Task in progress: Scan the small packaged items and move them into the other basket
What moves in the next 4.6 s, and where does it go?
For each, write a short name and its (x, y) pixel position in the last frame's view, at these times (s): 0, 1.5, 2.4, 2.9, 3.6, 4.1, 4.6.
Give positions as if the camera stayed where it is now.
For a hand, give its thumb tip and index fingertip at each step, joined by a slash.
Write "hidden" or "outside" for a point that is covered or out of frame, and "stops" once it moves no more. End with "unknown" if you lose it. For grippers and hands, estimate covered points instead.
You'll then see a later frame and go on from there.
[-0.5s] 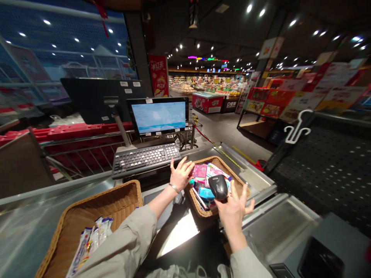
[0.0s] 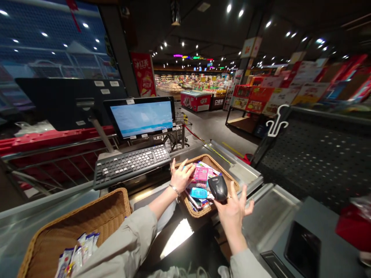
black barcode scanner: (218, 188) (165, 188) (150, 202) (149, 203) (151, 202) (153, 201) (156, 200)
left hand: (194, 177)/(196, 166) (138, 194)/(129, 180) (108, 237)/(106, 220) (92, 252)/(91, 233) (116, 264)/(112, 250) (128, 256)/(119, 250) (133, 257)/(118, 241)
right hand: (217, 194)/(221, 193) (167, 195)/(169, 189) (154, 208)/(155, 203) (153, 210)/(154, 205) (154, 209)/(157, 204) (157, 209)/(158, 203) (159, 208)/(161, 201)

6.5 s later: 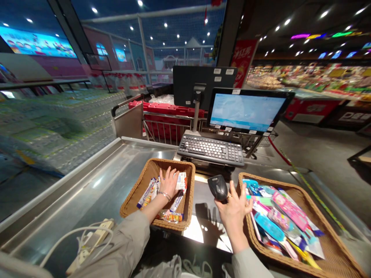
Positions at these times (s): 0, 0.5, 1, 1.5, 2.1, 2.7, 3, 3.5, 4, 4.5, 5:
black barcode scanner: (218, 188) (216, 186) (216, 184) (215, 184) (217, 186) (218, 186) (218, 186) (219, 186) (230, 190) (249, 199) (274, 212)
flat white packet with red edge: (180, 181) (182, 176) (184, 170) (192, 168) (199, 170) (202, 171) (202, 171) (203, 171) (214, 172) (229, 176) (247, 184)
left hand: (177, 189)/(179, 171) (179, 185)/(182, 166) (179, 178)/(181, 161) (187, 175)/(188, 158) (195, 176)/(197, 160) (197, 177)/(200, 161) (198, 177)/(201, 160) (199, 176)/(202, 160) (209, 177)/(213, 161) (225, 183)/(230, 165) (242, 189)/(249, 172)
right hand: (220, 196)/(221, 192) (219, 195)/(220, 190) (219, 194)/(219, 190) (219, 194)/(219, 190) (219, 195)/(220, 194) (220, 197)/(221, 194) (220, 197)/(221, 196) (221, 197)/(221, 195) (233, 200)/(233, 195) (247, 206)/(253, 205) (272, 219)/(278, 218)

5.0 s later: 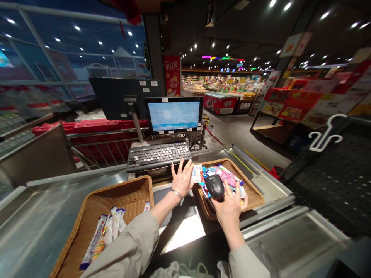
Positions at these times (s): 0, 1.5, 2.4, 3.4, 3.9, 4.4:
black barcode scanner: (214, 186) (231, 188) (191, 183) (170, 190) (172, 190) (174, 189)
flat white packet with red edge: (197, 174) (207, 174) stops
white candy stick pack with blue ends: (146, 208) (146, 208) (146, 208) (146, 208) (146, 208) (141, 215)
left hand: (193, 180)/(194, 164) (207, 179)/(206, 165) (164, 183)/(162, 173) (130, 206)/(131, 195) (142, 211)/(142, 202) (146, 220)/(146, 208)
right hand: (214, 192)/(218, 190) (230, 195)/(233, 195) (190, 190)/(194, 189) (171, 197)/(173, 194) (174, 197)/(176, 191) (175, 195)/(178, 191)

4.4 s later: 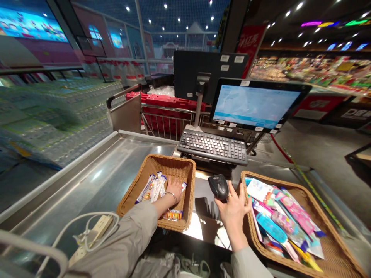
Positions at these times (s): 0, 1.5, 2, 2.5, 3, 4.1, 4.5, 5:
white candy stick pack with blue ends: (180, 191) (177, 189) (178, 196) (178, 197) (176, 189) (182, 172) (181, 168) (190, 167)
left hand: (180, 195)/(182, 185) (174, 195)/(173, 188) (176, 189)/(177, 184) (177, 189)/(177, 191) (170, 187)/(171, 186) (176, 172)/(179, 167) (174, 169)/(176, 164) (184, 168)/(185, 162)

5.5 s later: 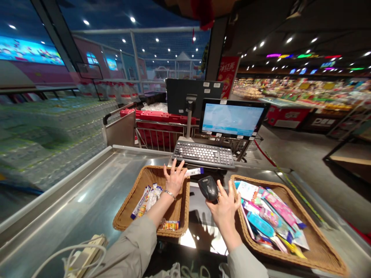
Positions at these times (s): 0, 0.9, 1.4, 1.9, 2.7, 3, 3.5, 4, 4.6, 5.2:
black barcode scanner: (208, 188) (211, 190) (210, 190) (216, 191) (238, 198) (253, 203) (283, 217) (316, 238) (302, 229) (266, 200)
white candy stick pack with blue ends: (194, 172) (200, 171) (199, 170) (206, 168) (227, 173) (237, 176) (252, 185) (266, 198) (266, 199) hidden
left hand: (187, 175)/(188, 169) (192, 174)/(193, 168) (193, 173)/(193, 167) (198, 172)/(199, 165) (218, 175)/(218, 169) (228, 178)/(228, 171) (241, 184)/(244, 179) (256, 193)/(261, 190) (252, 189)/(254, 180) (223, 179)/(224, 170)
right hand: (212, 197)/(211, 194) (215, 199)/(213, 197) (214, 200)/(212, 196) (219, 201)/(219, 199) (236, 205)/(240, 205) (251, 209)/(258, 204) (279, 223)/(286, 222) (308, 239)/(322, 239) (296, 232)/(309, 232) (262, 205)/(267, 202)

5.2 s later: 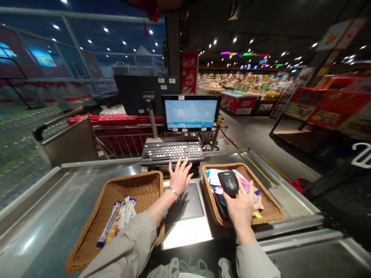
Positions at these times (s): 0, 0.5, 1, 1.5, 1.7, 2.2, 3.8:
black barcode scanner: (228, 183) (208, 178) (194, 180) (185, 181) (184, 181) (184, 183) (187, 184)
orange candy stick pack: (148, 238) (148, 238) (148, 238) (148, 238) (148, 238) (148, 239) (142, 214)
left hand: (192, 173)/(192, 165) (170, 178)/(169, 169) (145, 188)/(146, 180) (135, 203)/(136, 194) (139, 211)/(139, 201) (144, 244)/(145, 233) (142, 217)/(139, 217)
right hand: (225, 188)/(230, 184) (206, 184)/(210, 179) (194, 186)/(196, 180) (185, 187)/(187, 183) (183, 188)/(186, 183) (183, 189)/(187, 183) (186, 191)/(189, 185)

